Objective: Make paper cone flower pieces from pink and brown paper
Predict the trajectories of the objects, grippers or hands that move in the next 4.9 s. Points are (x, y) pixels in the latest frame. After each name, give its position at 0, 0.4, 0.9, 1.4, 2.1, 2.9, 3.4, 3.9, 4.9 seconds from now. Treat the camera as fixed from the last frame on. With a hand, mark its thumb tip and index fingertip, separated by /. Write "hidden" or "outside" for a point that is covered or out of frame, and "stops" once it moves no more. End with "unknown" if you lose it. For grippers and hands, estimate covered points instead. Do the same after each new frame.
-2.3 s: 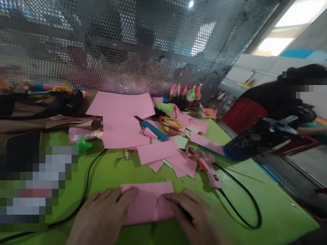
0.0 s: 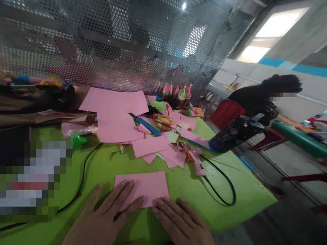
creased pink paper square: (142, 190) (141, 190) (141, 190) (154, 195) (155, 199) (141, 209) (138, 220) (139, 221) (133, 204)
left hand: (133, 230)/(145, 200) (113, 228)/(132, 206) (98, 233)/(122, 208) (117, 243)/(123, 208) (130, 229)/(134, 192) (102, 231)/(121, 219) (98, 234)/(115, 216) unknown
right hand: (163, 232)/(152, 210) (163, 235)/(153, 209) (171, 233)/(161, 209) (178, 204)/(172, 184) (178, 188)/(174, 177) (172, 225)/(155, 213) (178, 221)/(158, 210) (170, 242)/(155, 235) (163, 210)/(155, 213)

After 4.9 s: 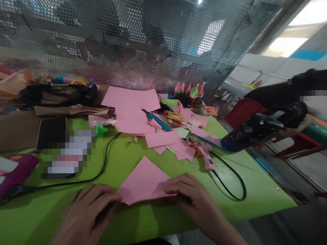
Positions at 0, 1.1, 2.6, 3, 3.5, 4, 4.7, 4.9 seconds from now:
creased pink paper square: (146, 184) (148, 176) (146, 179) (164, 153) (145, 150) (151, 146) (156, 141) (157, 143)
left hand: (115, 204)/(119, 196) (133, 202)/(145, 187) (127, 210)/(132, 190) (144, 161)/(148, 162) (141, 140)/(143, 141) (146, 148)/(144, 151) (140, 147)/(142, 151) (139, 146)/(143, 148)
right hand: (172, 193)/(165, 194) (166, 180)/(157, 171) (175, 187)/(168, 186) (184, 161)/(176, 148) (157, 142)/(159, 149) (165, 139)/(166, 146) (164, 141)/(163, 137) (160, 146)/(155, 147)

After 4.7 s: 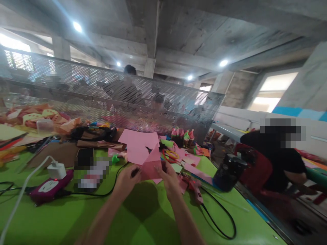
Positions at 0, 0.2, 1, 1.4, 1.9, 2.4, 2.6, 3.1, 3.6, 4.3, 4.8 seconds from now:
creased pink paper square: (151, 167) (152, 168) (153, 173) (150, 175) (151, 173) (151, 173) (151, 170) (149, 172) (151, 172) (152, 168) (152, 167)
left hand: (140, 171)/(141, 175) (140, 170)/(142, 173) (141, 171)/(144, 171) (140, 171)/(144, 169) (142, 173)/(147, 166) (143, 174)/(146, 170) (144, 175)/(144, 170) (139, 174)/(140, 170) (143, 173)/(146, 170) (143, 177)/(149, 167) (144, 179)/(149, 164)
right hand: (156, 166)/(156, 165) (153, 168)/(151, 171) (152, 167)/(152, 171) (145, 172)/(144, 173) (146, 171)/(146, 169) (147, 171)/(147, 175) (147, 171)/(145, 172) (145, 172)/(145, 175) (146, 171)/(146, 171) (148, 168)/(149, 177) (145, 172)/(147, 172)

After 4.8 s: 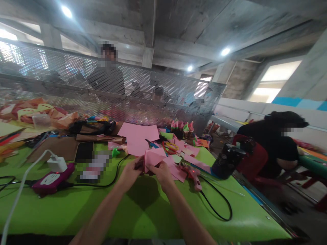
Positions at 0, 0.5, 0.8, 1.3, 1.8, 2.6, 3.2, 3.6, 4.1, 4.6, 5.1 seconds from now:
creased pink paper square: (153, 159) (154, 158) (153, 161) (151, 163) (151, 166) (152, 163) (151, 159) stops
left hand: (145, 170)/(150, 156) (144, 171)/(149, 161) (144, 165)/(145, 161) (142, 159)/(144, 161) (141, 162)/(144, 161) (143, 165)/(148, 158) (144, 167)/(145, 155) (143, 168)/(146, 155) (144, 168)/(146, 156) (146, 169)/(147, 157) (149, 167)/(147, 157)

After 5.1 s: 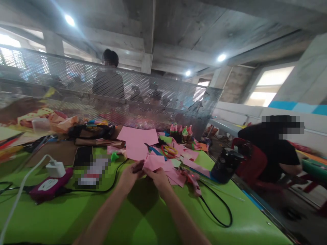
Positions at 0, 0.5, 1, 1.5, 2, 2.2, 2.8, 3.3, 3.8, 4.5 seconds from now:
creased pink paper square: (153, 163) (150, 165) (156, 169) (149, 172) (149, 172) (149, 171) (152, 170) (147, 169) (145, 168) (144, 167)
left hand: (147, 172)/(146, 162) (143, 173)/(143, 160) (142, 173)/(144, 160) (138, 172)/(143, 159) (142, 169)/(145, 169) (142, 167)/(143, 171) (143, 166)/(141, 163) (143, 166)/(143, 165) (145, 169)/(144, 165) (146, 169)/(143, 165)
right hand: (144, 168)/(144, 168) (160, 165)/(163, 152) (160, 162)/(158, 161) (148, 169)/(149, 162) (149, 168)/(149, 168) (151, 166)/(152, 166) (156, 161)/(155, 164) (149, 166)/(147, 161) (147, 164)/(148, 168) (147, 165)/(147, 167)

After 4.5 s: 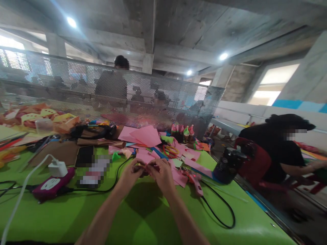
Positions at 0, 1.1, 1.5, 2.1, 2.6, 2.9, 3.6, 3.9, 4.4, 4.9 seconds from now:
creased pink paper square: (145, 167) (145, 166) (147, 165) (146, 166) (147, 165) (148, 165) (152, 169) stops
left hand: (147, 169)/(144, 165) (148, 168)/(144, 168) (148, 169)/(145, 166) (147, 168)/(145, 167) (147, 169)/(146, 167) (148, 170)/(147, 168) (143, 163)/(143, 165) (143, 164)/(143, 166) (143, 166)/(145, 166) (145, 170)/(149, 170)
right hand: (148, 165)/(148, 167) (146, 165)/(146, 166) (148, 164)/(147, 167) (147, 165)/(148, 167) (147, 167)/(148, 167) (149, 166)/(149, 168) (153, 163)/(153, 164) (152, 163)/(153, 166) (153, 164)/(154, 163) (150, 168)/(152, 169)

